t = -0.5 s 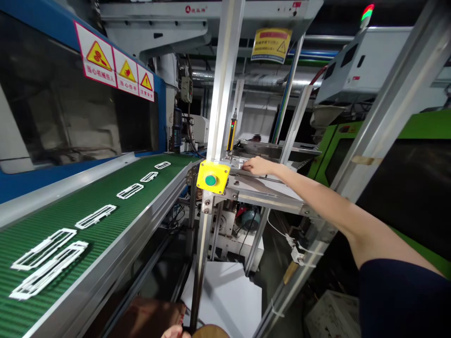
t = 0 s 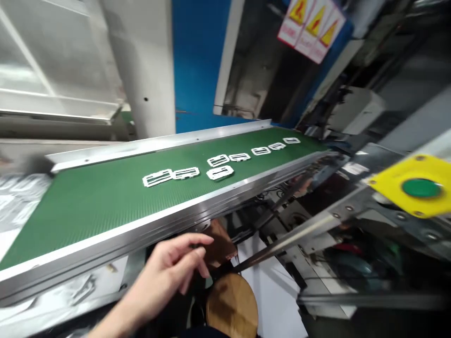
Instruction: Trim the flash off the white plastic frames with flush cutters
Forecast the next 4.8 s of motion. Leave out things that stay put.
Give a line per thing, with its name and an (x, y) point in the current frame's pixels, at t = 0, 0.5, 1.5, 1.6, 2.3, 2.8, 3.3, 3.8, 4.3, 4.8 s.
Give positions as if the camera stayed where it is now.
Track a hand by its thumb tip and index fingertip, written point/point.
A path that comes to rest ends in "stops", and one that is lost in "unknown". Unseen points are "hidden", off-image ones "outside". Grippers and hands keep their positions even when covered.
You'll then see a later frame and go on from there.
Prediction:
white plastic frame: (158, 177) (164, 173) outside outside outside (156, 326) (164, 299) (168, 294) (154, 331) outside
flush cutters with tan handles: (111, 268) (111, 268) (104, 272) (109, 272) (161, 281) (146, 280) (173, 264) (184, 267) (155, 308) (168, 316)
left hand: (207, 246)/(211, 237) (161, 180)/(156, 172) outside outside outside/(108, 308) (137, 309)/(153, 303) (134, 330)/(146, 315) (141, 325)/(143, 326) outside outside

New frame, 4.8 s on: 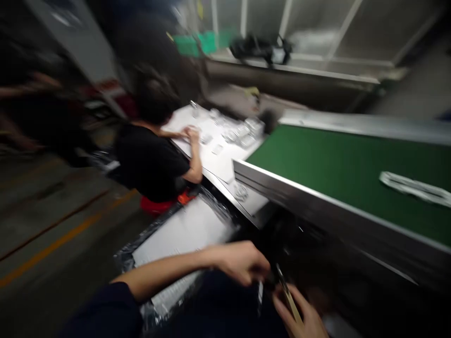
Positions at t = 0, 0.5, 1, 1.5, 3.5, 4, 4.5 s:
white plastic frame: (260, 296) (278, 305) (281, 308) (282, 310) hidden hidden (326, 310)
flush cutters with tan handles: (306, 295) (307, 317) (308, 317) (320, 325) hidden hidden outside
left hand: (254, 284)/(259, 287) (277, 282)/(275, 293) (275, 280)/(276, 289) (287, 294)/(284, 300) unknown

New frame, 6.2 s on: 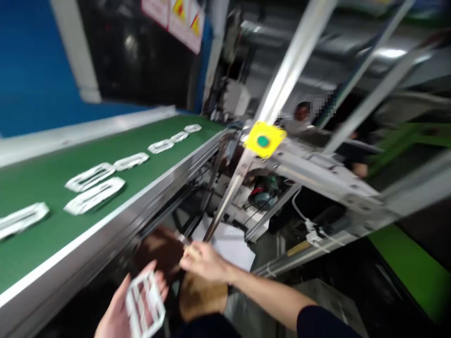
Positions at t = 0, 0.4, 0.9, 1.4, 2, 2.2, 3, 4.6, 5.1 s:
white plastic frame: (145, 305) (139, 300) (137, 301) (137, 302) (135, 308) (141, 305) (148, 296) hidden (128, 337)
white plastic frame: (21, 220) (21, 220) (21, 220) (21, 220) (21, 220) (21, 220) (21, 220) hidden (158, 283)
flush cutters with tan handles: (190, 248) (188, 257) (185, 263) (183, 267) (181, 271) (172, 293) (177, 263) hidden (181, 249)
left hand: (143, 279)/(149, 264) (120, 282)/(143, 262) (118, 286)/(140, 262) (115, 288)/(137, 265) (112, 290)/(137, 267) (117, 283)/(130, 286) (126, 286)/(139, 278) unknown
right hand: (182, 264)/(188, 260) (180, 274)/(181, 269) (176, 280)/(176, 273) (176, 285)/(176, 278) (172, 291)/(175, 282) (154, 325)/(163, 302) (168, 279)/(168, 283) unknown

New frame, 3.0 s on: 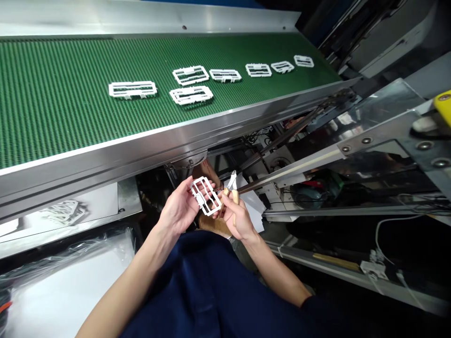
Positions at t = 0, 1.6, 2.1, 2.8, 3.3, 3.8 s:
white plastic frame: (206, 196) hidden (194, 210) (182, 205) (182, 209) (183, 211)
white plastic frame: (133, 89) hidden (206, 194) (208, 214) stops
flush cutters with tan handles: (233, 190) hidden (245, 182) (229, 193) (234, 190) (235, 191)

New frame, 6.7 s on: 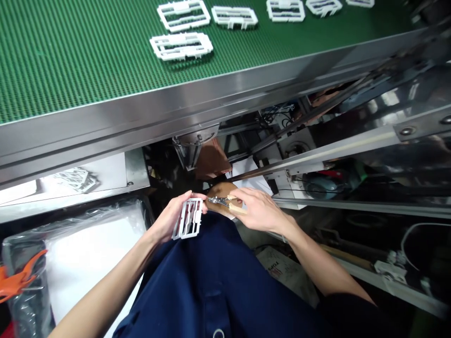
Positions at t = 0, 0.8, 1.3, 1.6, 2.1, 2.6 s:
white plastic frame: (180, 223) (188, 220) (190, 219) (199, 195) (201, 188) hidden
white plastic frame: (191, 218) (198, 217) (199, 218) (205, 193) (229, 180) (219, 176)
flush cutters with tan handles: (227, 203) (231, 204) (234, 200) (260, 175) (261, 177) (210, 194)
left hand: (193, 192)/(205, 199) (204, 190)/(217, 198) (213, 188)/(221, 194) (210, 170)/(217, 172) (211, 160)/(215, 156) (221, 163)/(228, 170)
right hand: (232, 208)/(230, 201) (234, 210)/(234, 200) (242, 207)/(243, 204) (246, 184)/(251, 188) (238, 191)/(246, 187) (216, 202)/(215, 197)

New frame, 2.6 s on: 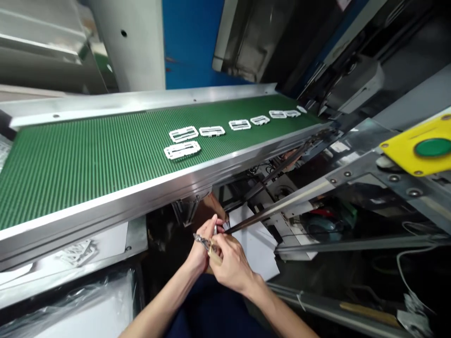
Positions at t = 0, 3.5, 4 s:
flush cutters with tan handles: (209, 246) (355, 167) (268, 222)
right hand: (214, 254)/(213, 249) (376, 184)/(384, 162) (259, 229)/(259, 229)

